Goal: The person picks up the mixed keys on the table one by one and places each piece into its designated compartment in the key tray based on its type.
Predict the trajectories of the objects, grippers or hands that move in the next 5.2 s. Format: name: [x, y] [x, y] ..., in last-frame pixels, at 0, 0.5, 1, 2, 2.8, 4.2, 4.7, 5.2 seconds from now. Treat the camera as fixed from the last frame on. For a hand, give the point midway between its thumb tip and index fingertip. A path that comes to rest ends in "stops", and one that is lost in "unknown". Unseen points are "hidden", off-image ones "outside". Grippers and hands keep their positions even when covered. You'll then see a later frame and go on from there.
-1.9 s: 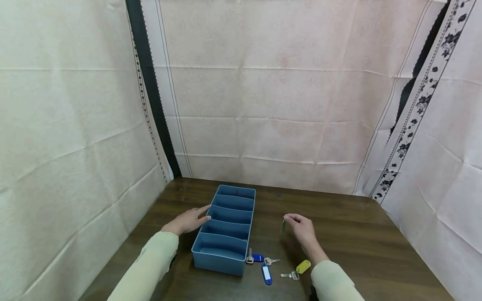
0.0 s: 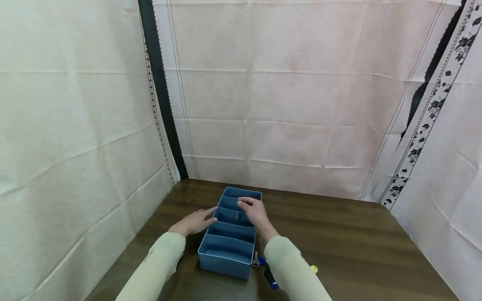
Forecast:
key with yellow tag: [313, 269] [313, 269] [313, 269] [313, 269] [313, 269] [321, 280] stops
right hand: [237, 200] [247, 197] [263, 197] [291, 215] [304, 232] [303, 271] [303, 275] [303, 269]

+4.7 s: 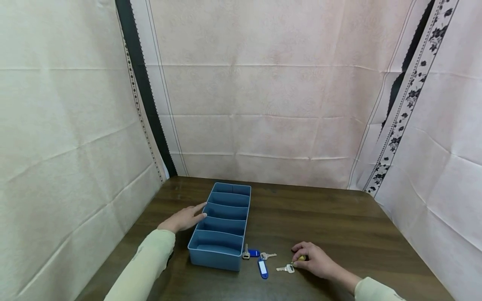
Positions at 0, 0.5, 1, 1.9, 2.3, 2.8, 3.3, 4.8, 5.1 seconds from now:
key with yellow tag: [293, 266] [290, 263] [293, 250] [274, 236] [264, 226] [247, 220] [230, 220] [215, 230] [215, 230]
right hand: [291, 264] [291, 259] [289, 244] [274, 228] [264, 218] [246, 212] [230, 211] [225, 208] [234, 208]

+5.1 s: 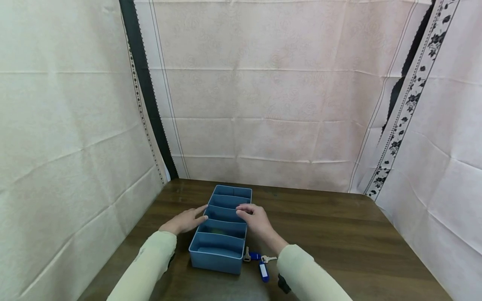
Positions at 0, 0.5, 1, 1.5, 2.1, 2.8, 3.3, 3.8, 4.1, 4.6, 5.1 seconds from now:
key with blue and white tag: [264, 266] [264, 266] [264, 266] [264, 266] [264, 267] [262, 267] [261, 251] [255, 232] [237, 233] [214, 241] [217, 251]
right hand: [235, 210] [247, 215] [255, 227] [260, 247] [263, 260] [262, 262] [263, 245] [254, 229] [237, 227] [213, 235] [217, 229]

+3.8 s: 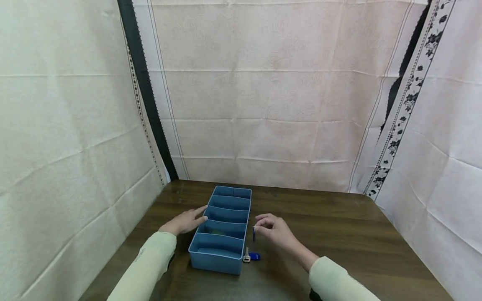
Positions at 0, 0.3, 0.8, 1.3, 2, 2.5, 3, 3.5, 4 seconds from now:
key with blue and white tag: [254, 232] [237, 233] [213, 241] [217, 252] stops
square-headed key with blue tag: [252, 257] [252, 257] [252, 257] [252, 257] [252, 257] [252, 257] [249, 255] [253, 249] [252, 246]
right hand: [253, 229] [236, 227] [212, 235] [217, 230] [239, 227] [246, 248] [243, 256] [249, 253] [254, 242]

